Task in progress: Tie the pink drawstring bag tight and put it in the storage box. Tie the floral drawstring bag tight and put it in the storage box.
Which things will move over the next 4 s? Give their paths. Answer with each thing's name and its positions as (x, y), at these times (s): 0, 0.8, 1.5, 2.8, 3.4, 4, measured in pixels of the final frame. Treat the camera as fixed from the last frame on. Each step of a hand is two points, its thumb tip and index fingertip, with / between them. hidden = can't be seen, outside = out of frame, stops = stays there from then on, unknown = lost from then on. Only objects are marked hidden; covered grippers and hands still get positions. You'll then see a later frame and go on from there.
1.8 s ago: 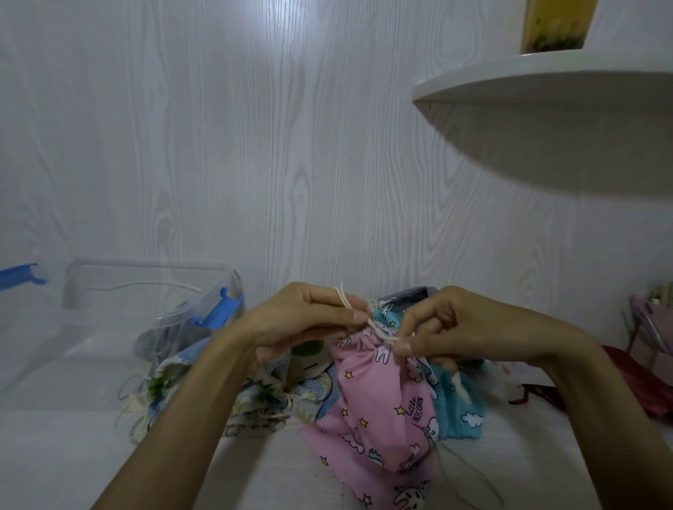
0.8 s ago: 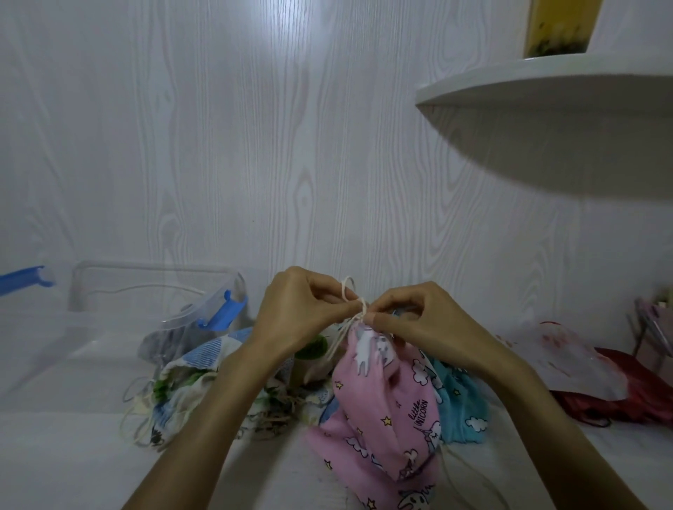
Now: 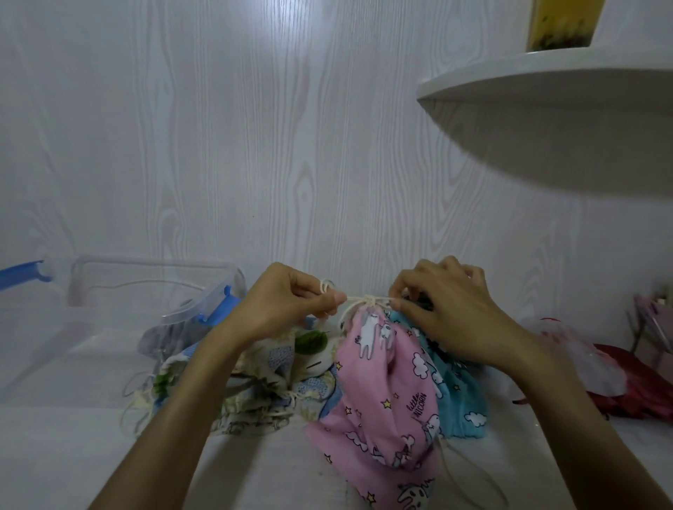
pink unicorn drawstring bag: (384, 379) (380, 392) (324, 334) (123, 328) (129, 331) (129, 331)
floral leaf-print drawstring bag: (263, 368) (263, 368) (263, 368) (263, 368) (277, 362) (341, 331)
left hand: (345, 294)/(341, 306) (335, 262)/(326, 250) (293, 245)/(302, 238) (148, 314)/(144, 322) (244, 327)/(258, 311) (332, 319)/(340, 293)
right hand: (385, 293)/(384, 297) (389, 369)/(377, 345) (330, 263)/(321, 235) (190, 295)/(204, 316) (297, 390)/(287, 368) (406, 286)/(395, 306)

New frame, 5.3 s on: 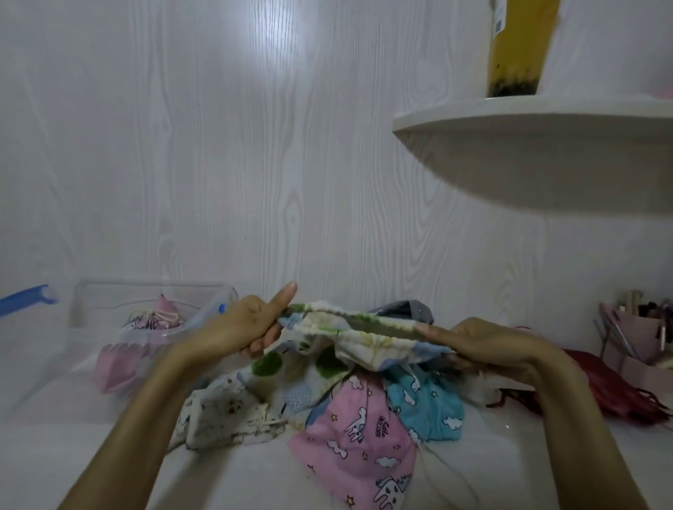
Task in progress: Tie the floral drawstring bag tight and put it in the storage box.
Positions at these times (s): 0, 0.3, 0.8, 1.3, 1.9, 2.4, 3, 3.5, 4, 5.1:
floral leaf-print drawstring bag: (331, 347) (338, 340) (353, 345) (372, 353) (332, 341) (322, 359) (325, 357) (317, 356) (310, 358) (313, 350)
left hand: (301, 286)/(269, 342) (289, 280)/(281, 316) (283, 315)/(276, 330) (361, 374)/(360, 385) (281, 271)/(292, 278) (292, 299)/(295, 316) (320, 308)/(320, 347) (299, 280)/(316, 281) (290, 257)/(305, 272) (396, 354)/(382, 386)
right hand: (411, 327)/(458, 358) (453, 298)/(476, 322) (439, 337)/(449, 360) (423, 380)/(435, 377) (437, 285)/(449, 305) (399, 285)/(403, 281) (328, 329)/(335, 295) (335, 337)/(356, 304) (352, 334)/(367, 362) (346, 290)/(351, 330)

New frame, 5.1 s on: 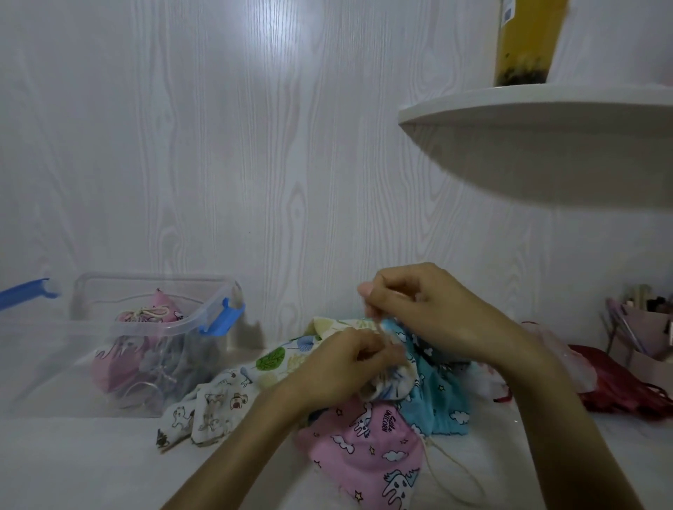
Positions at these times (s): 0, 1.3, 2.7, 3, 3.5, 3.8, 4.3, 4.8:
floral leaf-print drawstring bag: (321, 342) (333, 359) (315, 362) (319, 365) (322, 369) (327, 372) (320, 360) (323, 359)
left hand: (405, 347)/(390, 380) (346, 306)/(351, 330) (325, 297)/(321, 293) (333, 305)/(329, 298) (340, 313)/(341, 304) (341, 318)/(342, 306) (322, 299)/(326, 296) (331, 298)/(339, 297)
right hand: (355, 281)/(359, 322) (388, 298)/(389, 283) (340, 297)/(326, 326) (325, 317)/(318, 317) (333, 328)/(321, 318) (340, 320)/(332, 321) (419, 301)/(419, 289) (343, 310)/(337, 309)

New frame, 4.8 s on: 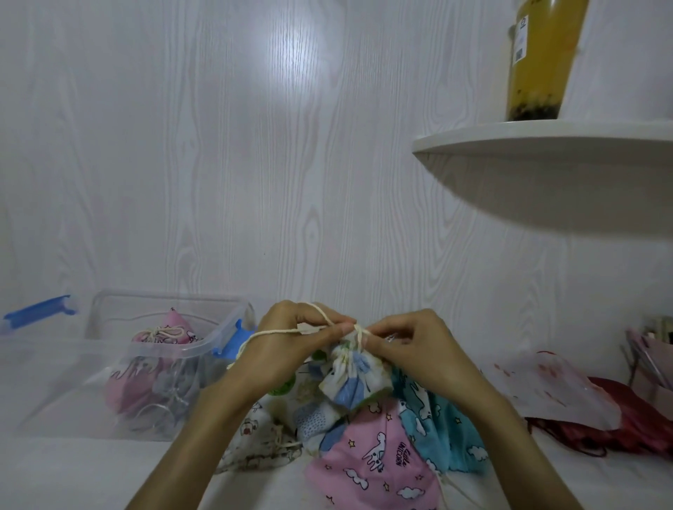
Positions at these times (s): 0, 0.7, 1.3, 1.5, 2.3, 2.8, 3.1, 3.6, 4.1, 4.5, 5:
floral leaf-print drawstring bag: (339, 387) (343, 382) (345, 390) (347, 388) (330, 381) (328, 395) (330, 399) (350, 439) (352, 426) (346, 409) (335, 405)
left hand: (348, 324)/(355, 323) (316, 313)/(315, 352) (350, 335)/(358, 341) (353, 329)/(360, 326) (340, 309)/(353, 314) (346, 308)/(361, 312) (339, 340)/(345, 353) (405, 407)/(382, 438) (385, 374)/(394, 401) (373, 344)/(389, 374) (359, 338)/(361, 377)
right hand: (359, 336)/(353, 336) (358, 348)/(360, 338) (354, 334)/(363, 344) (354, 330)/(361, 345) (337, 347)/(352, 363) (342, 334)/(351, 362) (373, 370)/(377, 400) (367, 318)/(363, 347) (370, 356)/(383, 378) (396, 311)/(403, 339) (433, 344)/(446, 320)

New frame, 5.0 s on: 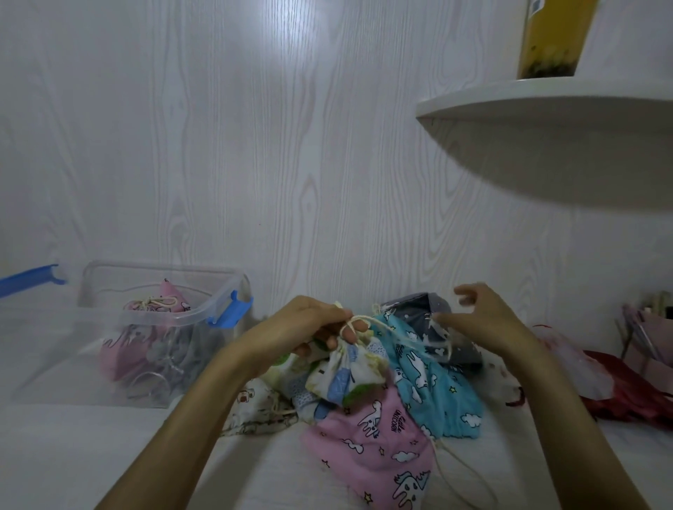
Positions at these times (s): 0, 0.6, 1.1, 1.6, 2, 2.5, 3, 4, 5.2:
floral leaf-print drawstring bag: (331, 373) (333, 368) (329, 367) (337, 368) (337, 363) (335, 366) (329, 354) (332, 367) (310, 340)
left hand: (356, 307)/(358, 345) (356, 319)/(364, 314) (354, 324)/(355, 313) (353, 316)/(355, 296) (359, 304)/(356, 296) (359, 314)/(354, 309) (345, 299)/(341, 309) (348, 317)/(340, 301) (295, 334)/(269, 307)
right hand: (431, 315)/(445, 293) (377, 329)/(374, 328) (353, 320)/(343, 311) (355, 318)/(353, 324) (362, 306)/(357, 312) (367, 312)/(359, 314) (361, 293)/(363, 305) (363, 335)/(370, 325) (326, 329)/(322, 321)

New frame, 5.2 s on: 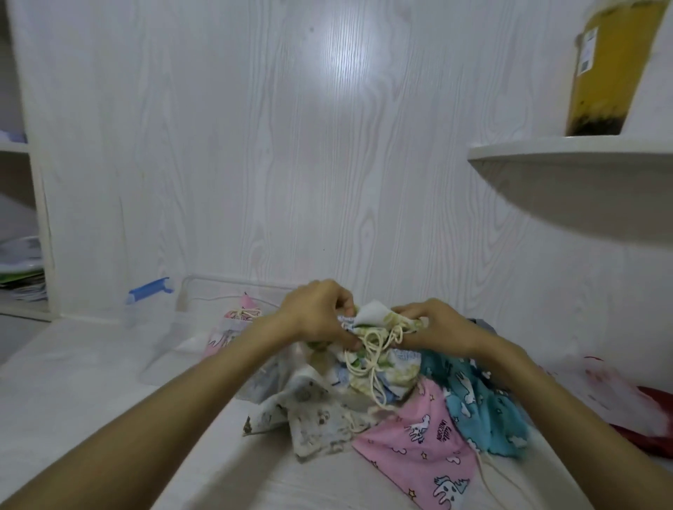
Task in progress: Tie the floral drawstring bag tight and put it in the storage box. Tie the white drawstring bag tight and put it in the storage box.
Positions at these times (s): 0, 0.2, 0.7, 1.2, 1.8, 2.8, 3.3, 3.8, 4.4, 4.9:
floral leaf-print drawstring bag: (373, 352) (364, 310) (270, 262) (249, 313) (241, 311) stops
white cat-print drawstring bag: (310, 412) (310, 412) (310, 412) (310, 412) (314, 416) (372, 332) (383, 369) (384, 361) (383, 379) (379, 381)
left hand: (361, 347)/(342, 323) (355, 295)/(337, 276) (252, 242)/(239, 236) (245, 311)/(241, 325) (295, 408)/(279, 399) (366, 287)/(373, 291) (387, 326)/(394, 308) (361, 315)/(362, 310) (337, 295)/(340, 294) (363, 340)/(362, 335)
right hand: (386, 344)/(382, 337) (387, 295)/(382, 289) (292, 262)/(283, 245) (289, 302)/(268, 309) (326, 401)/(319, 390) (412, 296)/(403, 304) (414, 301)/(405, 307) (432, 297)/(427, 308) (469, 339)/(478, 352) (402, 351)/(408, 348)

